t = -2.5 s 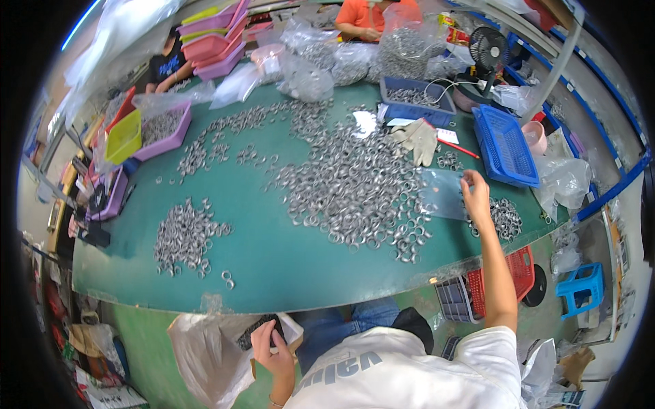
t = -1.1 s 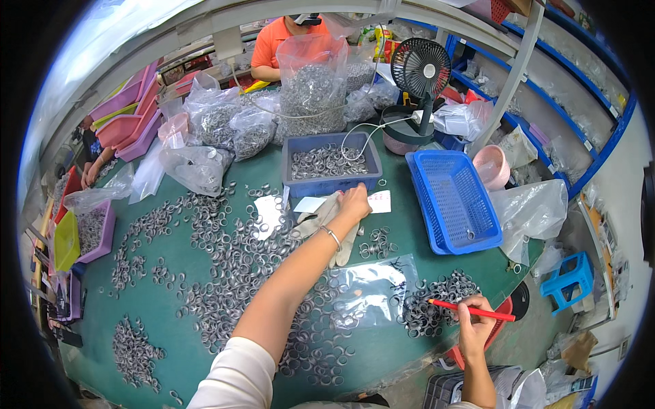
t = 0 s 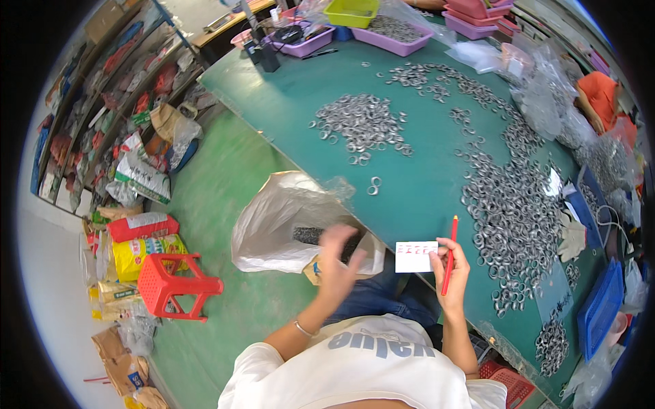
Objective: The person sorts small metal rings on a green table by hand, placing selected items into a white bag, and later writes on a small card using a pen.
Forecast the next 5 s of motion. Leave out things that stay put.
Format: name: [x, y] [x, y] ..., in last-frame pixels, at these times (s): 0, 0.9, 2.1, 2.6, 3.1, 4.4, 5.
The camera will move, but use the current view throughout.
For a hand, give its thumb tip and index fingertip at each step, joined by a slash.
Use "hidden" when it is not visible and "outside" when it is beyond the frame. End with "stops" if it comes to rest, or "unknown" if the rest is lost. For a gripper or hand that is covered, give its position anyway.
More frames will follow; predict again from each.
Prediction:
red pen: [450, 256] [457, 255] [478, 266] [524, 262] hidden [440, 272] [439, 269]
small white card with red marks: [417, 257] [426, 251] [423, 244] [422, 247] stops
large white woven sack: [302, 227] [292, 239] [299, 238] stops
left hand: [354, 251]/[346, 232] [310, 295]/[310, 293] [403, 279]/[411, 272] [404, 276]/[414, 275] [401, 275]/[413, 274] [406, 279]/[411, 276] [408, 278]/[414, 274]
right hand: [432, 254]/[437, 242] [447, 252]/[451, 243] [491, 259]/[465, 261] [532, 275]/[524, 250] [549, 334]/[569, 303] [421, 257]/[425, 263] [418, 256]/[422, 261]

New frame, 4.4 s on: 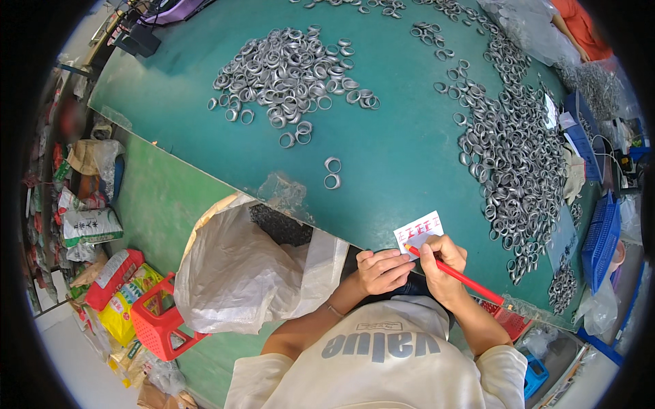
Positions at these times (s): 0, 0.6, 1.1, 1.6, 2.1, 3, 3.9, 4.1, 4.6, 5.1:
left hand: [403, 265]/[409, 264] [406, 266]/[412, 263] [401, 264]/[410, 265] [402, 264]/[409, 265] [401, 264]/[410, 266] [401, 266]/[411, 266] [402, 264]/[412, 264] [402, 265]/[411, 266] [403, 265]/[412, 265] [406, 257]/[403, 221]
right hand: [419, 247]/[426, 254] [415, 248]/[423, 255] [415, 247]/[424, 256] [412, 249]/[421, 256] [416, 246]/[425, 255] [419, 243]/[426, 253] [420, 242]/[430, 256] [420, 242]/[429, 254] [425, 236]/[429, 247] [443, 243]/[446, 230]

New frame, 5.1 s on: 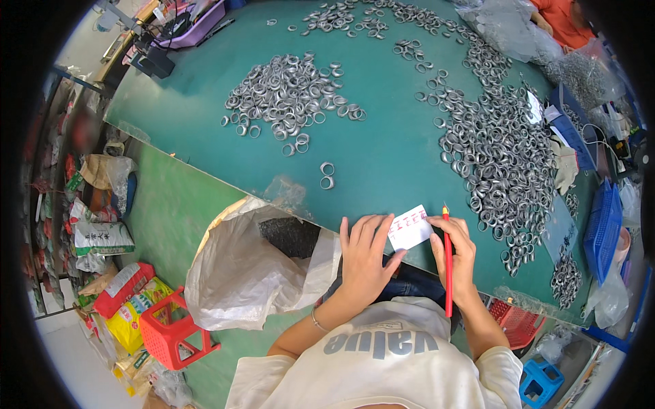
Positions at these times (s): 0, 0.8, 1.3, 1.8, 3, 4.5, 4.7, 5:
red pen: [448, 261] [457, 257] [468, 255] [454, 260] [441, 250] [459, 258] stops
small white card with red marks: [409, 229] [426, 227] [417, 233] [416, 231] [428, 237] [428, 232] stops
left hand: [399, 252]/[392, 216] [413, 245]/[402, 202] [396, 248]/[397, 219] [399, 267]/[405, 254] [401, 257]/[404, 235] [407, 267]/[414, 254] unknown
right hand: [432, 235]/[433, 222] [436, 229]/[440, 217] [455, 224]/[450, 211] [419, 234]/[417, 235] [430, 242]/[440, 219] [422, 236]/[429, 245] unknown

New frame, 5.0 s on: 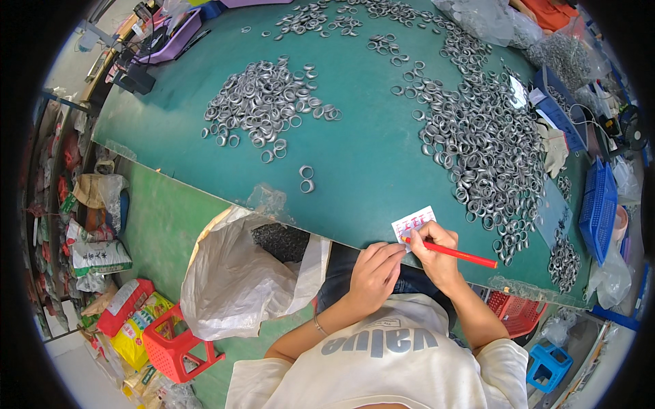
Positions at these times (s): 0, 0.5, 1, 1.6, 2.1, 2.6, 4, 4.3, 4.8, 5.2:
red pen: [450, 253] [452, 251] [457, 255] [418, 246] [545, 219] [565, 173] [575, 178] stops
small white card with red marks: [414, 227] [414, 227] [416, 230] [404, 219] [532, 185] [563, 166] [574, 168] stops
bunch of small metal rings: hidden hidden hidden hidden hidden hidden [281, 116] [302, 124] [344, 143] [351, 145]
left hand: [398, 264]/[403, 251] [398, 263]/[403, 250] [399, 257]/[393, 229] [393, 234]/[398, 201] [393, 221]/[396, 190] [379, 219]/[387, 202] [279, 130]/[251, 112] [306, 141]/[280, 115] [336, 164]/[337, 133] [338, 165]/[341, 133]
right hand: [409, 233]/[419, 242] [412, 232]/[422, 243] [441, 220]/[442, 207] [411, 229]/[426, 203] [535, 185]/[536, 179] [571, 174]/[575, 171] [287, 111]/[280, 87] [308, 134]/[302, 111] [358, 163]/[354, 136] [373, 164]/[368, 149]

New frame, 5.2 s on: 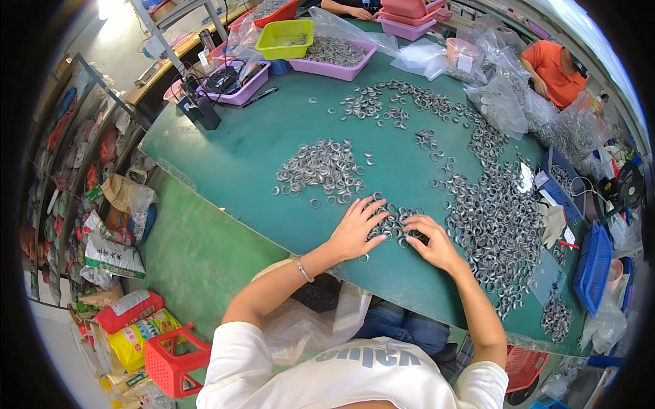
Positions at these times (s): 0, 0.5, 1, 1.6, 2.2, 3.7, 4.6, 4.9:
large white woven sack: [305, 320] [305, 320] [290, 310] [293, 310] [295, 310] [288, 308] [295, 311] [295, 310]
left hand: [382, 238]/[388, 213] [363, 238]/[362, 215] [369, 332]/[363, 309] [364, 329]/[365, 318] [363, 330]/[369, 317] [361, 332]/[368, 320] [365, 329]/[369, 319] [366, 328]/[369, 319]
right hand: [410, 240]/[407, 229] [414, 227]/[413, 215] [426, 223]/[426, 224] [445, 226]/[441, 222] [432, 226]/[435, 224] [366, 303]/[364, 293] [434, 236]/[435, 232] [428, 233]/[430, 227]

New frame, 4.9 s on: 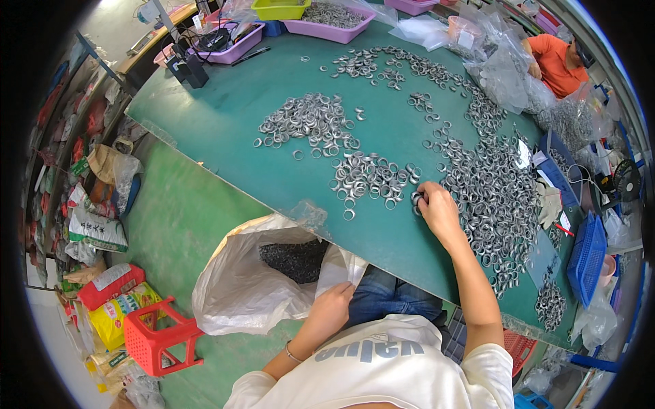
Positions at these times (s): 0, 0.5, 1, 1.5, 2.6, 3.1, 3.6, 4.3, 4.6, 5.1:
right hand: [420, 197]/[423, 191] [379, 227]/[380, 215] [419, 212]/[425, 206] [362, 243]/[358, 233] [356, 248]/[356, 242] [408, 186]/[409, 180] [367, 239]/[368, 233] [401, 190]/[406, 184] [407, 193]/[410, 186] [345, 260]/[345, 250]

